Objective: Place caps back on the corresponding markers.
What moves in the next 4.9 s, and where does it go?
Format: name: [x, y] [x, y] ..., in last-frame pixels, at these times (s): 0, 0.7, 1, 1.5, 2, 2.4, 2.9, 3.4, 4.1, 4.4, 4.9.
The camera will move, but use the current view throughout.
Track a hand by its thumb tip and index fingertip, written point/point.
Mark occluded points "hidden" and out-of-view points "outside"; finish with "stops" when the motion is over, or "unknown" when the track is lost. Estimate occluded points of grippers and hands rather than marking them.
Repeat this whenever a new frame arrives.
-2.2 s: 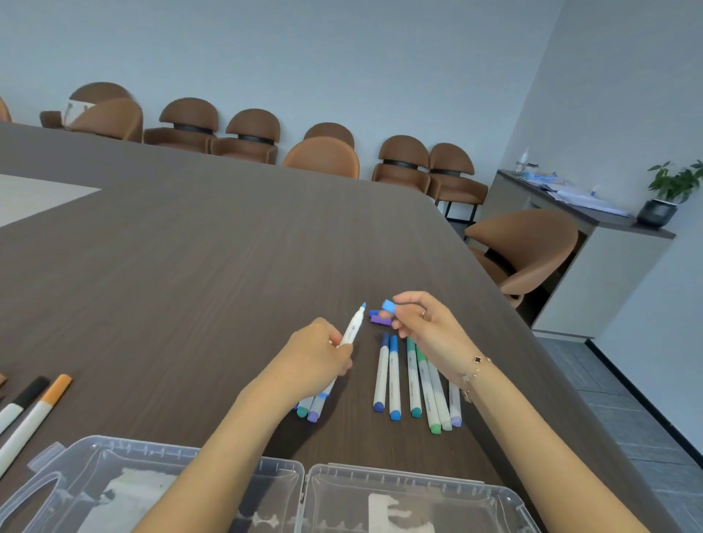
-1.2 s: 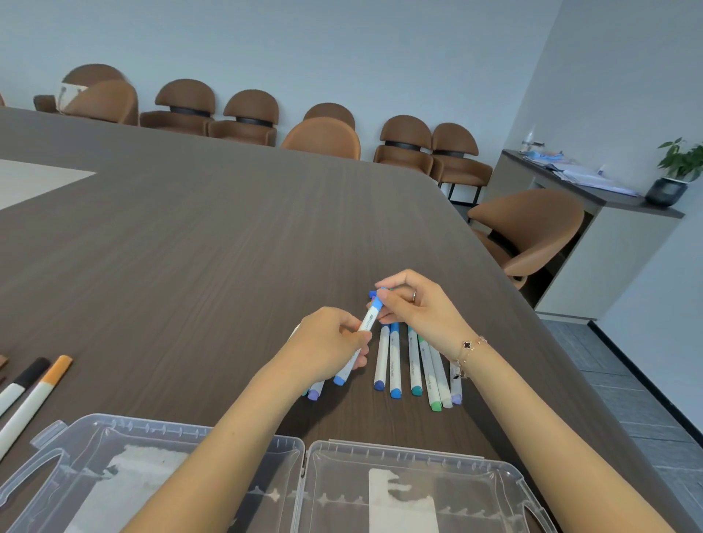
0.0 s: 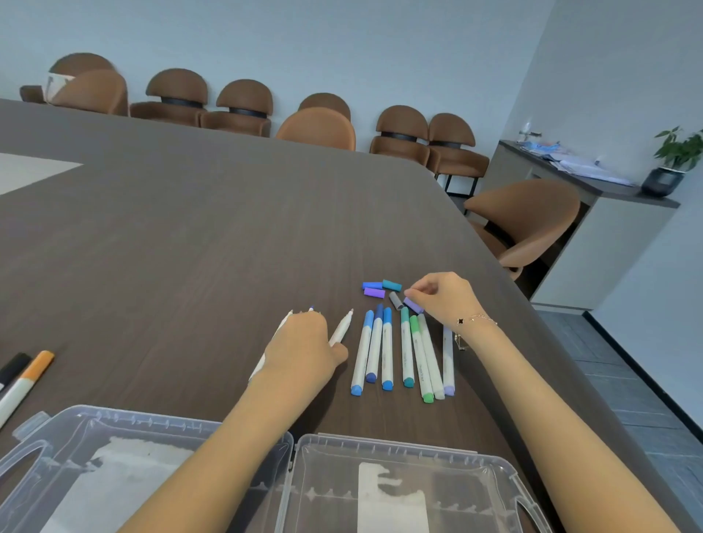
lavender marker: [337, 334] [355, 328] [356, 335] [348, 328] [346, 331] [339, 348] stops
lavender cap: [413, 306] [377, 274] [373, 278] [361, 277] [357, 290] [349, 313] stops
mint green marker: [295, 377] [295, 377] [295, 377] [295, 377] [295, 377] [318, 332] [318, 322] [325, 307] [324, 308] [328, 308] [331, 312]
dark teal cap: [392, 286] [392, 286] [392, 286] [392, 286] [392, 286] [392, 286] [392, 286] [390, 285] [390, 257] [366, 258] [370, 261]
left hand: [334, 340]/[321, 357] [366, 320]/[365, 323] [366, 326]/[366, 330] [358, 318]/[361, 328] [340, 302]/[335, 327] [322, 338]/[305, 339] [324, 314]/[311, 330] [336, 302]/[338, 306] [334, 303]/[335, 306] [338, 304]/[339, 308] [341, 307]/[342, 308]
right hand: [408, 290]/[407, 291] [381, 260]/[374, 258] [375, 262]/[372, 259] [349, 281]/[355, 272] [334, 303]/[350, 280] [388, 284]/[394, 267] [414, 284]/[407, 281] [392, 281]/[390, 281] [390, 256]/[383, 255] [369, 249]/[366, 250] [377, 255]/[373, 248]

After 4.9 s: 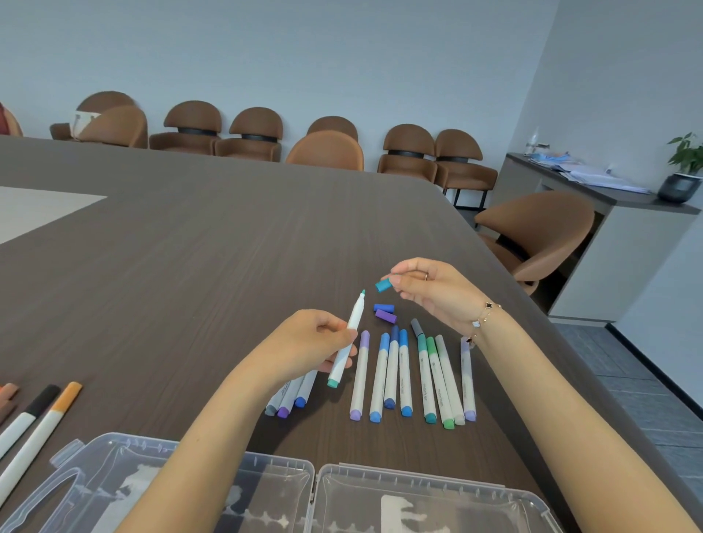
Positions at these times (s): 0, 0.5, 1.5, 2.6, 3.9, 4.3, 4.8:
mint green marker: [348, 340] [351, 348] [350, 342] [364, 340] [308, 314] [309, 306] [296, 292]
mint green cap: [422, 343] [422, 343] [422, 343] [384, 318] hidden hidden [331, 296]
dark teal marker: [426, 379] [426, 379] [426, 379] [385, 372] [384, 370] [388, 361] [371, 319]
dark teal cap: [383, 285] [393, 297] [420, 316] hidden hidden hidden hidden
left hand: [357, 332]/[357, 333] [360, 343]/[361, 346] [358, 341]/[359, 341] [371, 346]/[376, 342] [338, 290]/[344, 322] [337, 279]/[346, 319] [320, 272]/[332, 289]
right hand: [391, 278]/[386, 271] [390, 283]/[384, 279] [408, 299]/[397, 310] [386, 313]/[387, 333] [336, 303]/[340, 340] [338, 300]/[337, 332] [367, 306]/[359, 327]

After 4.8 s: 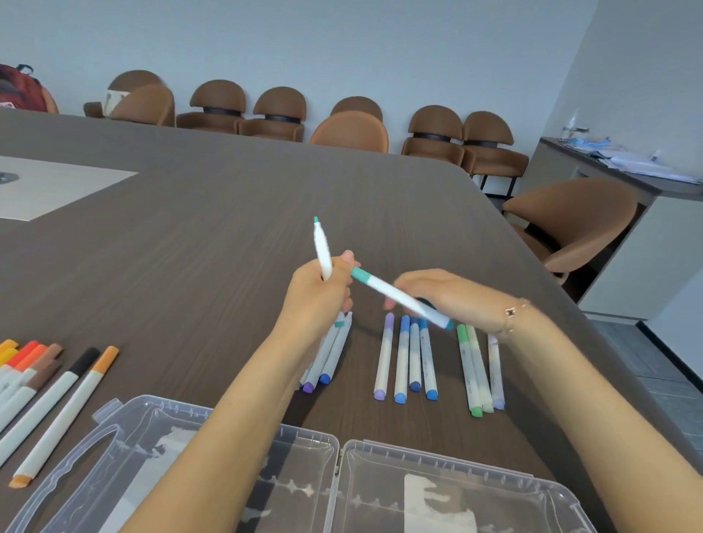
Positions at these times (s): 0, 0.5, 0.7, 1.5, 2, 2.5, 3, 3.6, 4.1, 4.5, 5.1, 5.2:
mint green marker: [326, 268] [338, 292] [339, 289] [332, 283] [323, 280] [348, 294] [377, 316] [384, 315] [371, 311] [361, 326] hidden hidden
mint green cap: [360, 275] [366, 304] [372, 298] [363, 294] [358, 292] [386, 301] [427, 252] [402, 267] [393, 270] [373, 318] [380, 315] [381, 314]
dark teal marker: [403, 299] [388, 352] [401, 341] [440, 335] [460, 332] [455, 365] [455, 365] [455, 365] [455, 365] [455, 365] [438, 371] [446, 372]
dark teal cap: hidden [448, 334] [448, 334] [448, 334] [448, 334] [448, 334] [448, 334] [448, 334] [448, 334] [442, 337] [435, 321] [441, 319]
left hand: [349, 251]/[360, 269] [373, 274]/[369, 305] [375, 273]/[377, 297] [369, 273]/[368, 288] [356, 269]/[354, 282] [388, 284]/[390, 302] [391, 293]/[407, 311] [402, 308]/[418, 313] [388, 296]/[400, 312] [372, 313]/[348, 334] [408, 321]/[402, 334] [443, 343]/[422, 354]
right hand: [395, 287]/[386, 309] [430, 313]/[429, 324] [414, 282]/[414, 305] [364, 291]/[361, 314] [430, 316]/[442, 307] [378, 303]/[366, 283] [414, 242]/[417, 241] [408, 253]/[397, 254] [406, 261]/[395, 267] [429, 325]/[451, 332] [423, 324]/[434, 336] [431, 323]/[441, 332]

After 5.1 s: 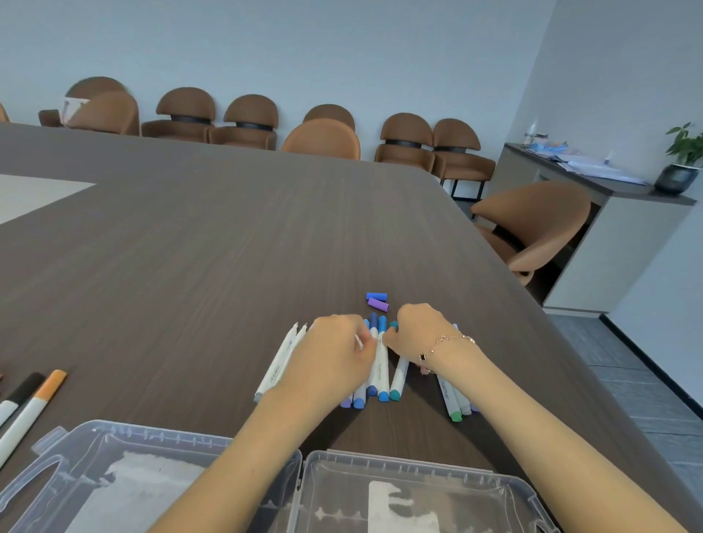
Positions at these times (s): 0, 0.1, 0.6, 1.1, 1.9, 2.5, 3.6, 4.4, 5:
dark teal marker: [400, 376] [403, 376] [407, 327] [388, 321] [366, 309] [429, 358] [415, 376] stops
dark teal cap: [393, 326] [396, 324] [432, 274] [393, 280] [367, 266] [425, 313] [412, 336] stops
royal blue marker: [279, 372] [279, 372] [279, 372] [279, 372] [279, 372] [279, 372] [308, 308] [313, 315] [313, 337]
royal blue cap: [377, 296] [377, 296] [377, 296] [377, 296] [377, 296] [377, 296] [377, 275] [341, 280] [331, 295]
left hand: [371, 328]/[367, 341] [406, 347]/[387, 360] [391, 343]/[373, 365] [378, 332]/[372, 348] [372, 313]/[376, 325] [306, 348]/[291, 358] [324, 327]/[315, 329] [332, 319]/[334, 323] [309, 303]/[290, 327]
right hand: [390, 329]/[400, 340] [397, 328]/[406, 336] [426, 269]/[425, 271] [392, 270]/[384, 269] [354, 291]/[354, 254] [406, 337]/[417, 319] [377, 273]/[364, 263] [341, 277]/[333, 266] [312, 301]/[319, 287]

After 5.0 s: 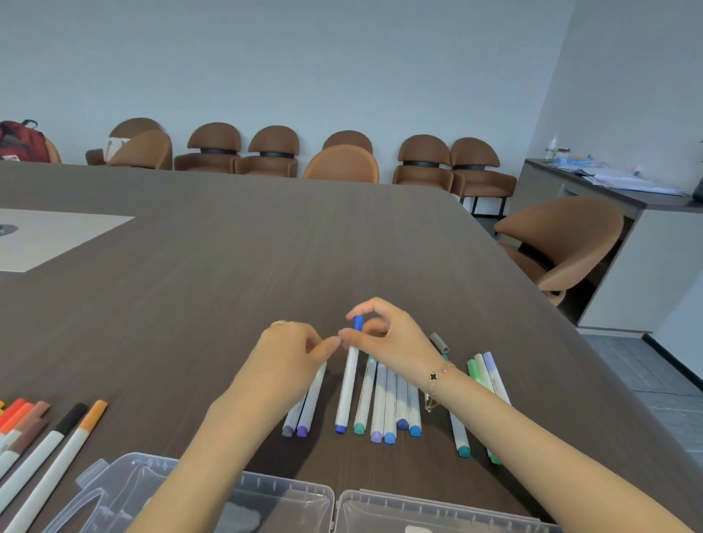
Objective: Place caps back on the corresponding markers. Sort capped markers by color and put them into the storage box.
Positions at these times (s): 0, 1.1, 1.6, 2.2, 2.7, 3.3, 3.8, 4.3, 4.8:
royal blue marker: [349, 376] [352, 400] stops
royal blue cap: [358, 323] hidden hidden [358, 352] stops
purple marker: [311, 400] [357, 363] [355, 360] [333, 356] [334, 415] stops
purple cap: hidden [384, 293] [375, 311] [348, 332] [347, 361] stops
gray marker: [293, 416] [293, 416] [293, 416] [302, 400] [307, 389] [354, 358] [354, 350] [345, 344] [333, 358]
gray cap: [439, 343] [439, 343] [439, 343] [439, 343] [441, 346] [387, 298] [378, 314] [368, 314] [339, 348]
left hand: [337, 332]/[318, 356] [366, 349]/[363, 364] [367, 346]/[367, 359] [336, 354]/[324, 378] [328, 364]/[301, 373] [366, 354]/[358, 367] [364, 350]/[361, 364] [354, 342]/[362, 364] [351, 362]/[324, 364]
right hand: [340, 329]/[346, 315] [382, 290]/[375, 280] [371, 299]/[367, 301] [401, 276]/[399, 261] [423, 334]/[439, 333] [394, 289]/[387, 284] [381, 301]/[371, 297] [375, 304]/[365, 299] [403, 305]/[389, 309]

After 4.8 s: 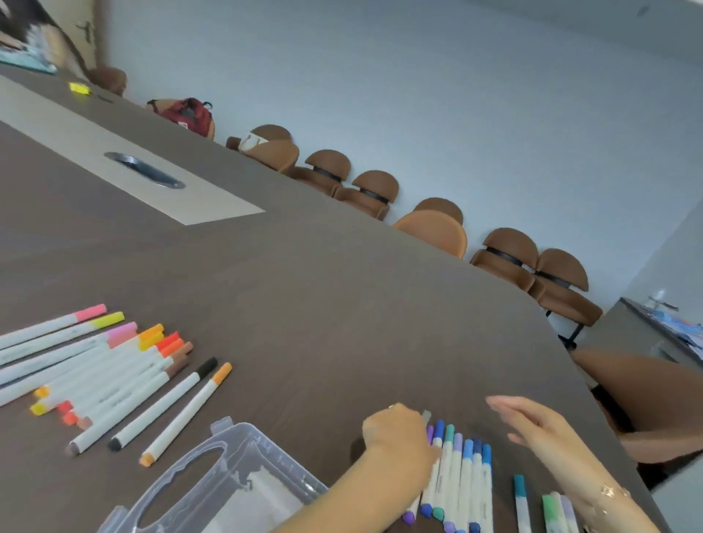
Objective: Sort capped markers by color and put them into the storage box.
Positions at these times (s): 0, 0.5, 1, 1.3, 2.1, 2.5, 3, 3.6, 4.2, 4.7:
gray marker: [423, 424] [398, 445] stops
light pink marker: [68, 352] [68, 352] [68, 352] [68, 352] [76, 336] [145, 398] [209, 509] [198, 508] [208, 506] [195, 510]
coral pink marker: [46, 327] [46, 327] [46, 327] [46, 327] [46, 327] [46, 327] [46, 327] [46, 327] [37, 316] [54, 325]
left hand: [437, 436]/[403, 423] [232, 295]/[239, 316] [81, 324]/[86, 316] [79, 337]/[57, 345] [104, 325]/[62, 336] [171, 380]/[169, 392] [82, 345]/[70, 352] [60, 307]/[45, 313] [57, 312]/[29, 332] [100, 350]/[56, 357]
right hand: [502, 406]/[484, 402] [456, 466]/[450, 464] [260, 449]/[261, 438] [195, 441]/[171, 429] [236, 434]/[210, 424] [171, 358]/[163, 375] [216, 460]/[212, 502] [215, 439]/[220, 484] [227, 474]/[241, 451] [183, 499]/[198, 511]

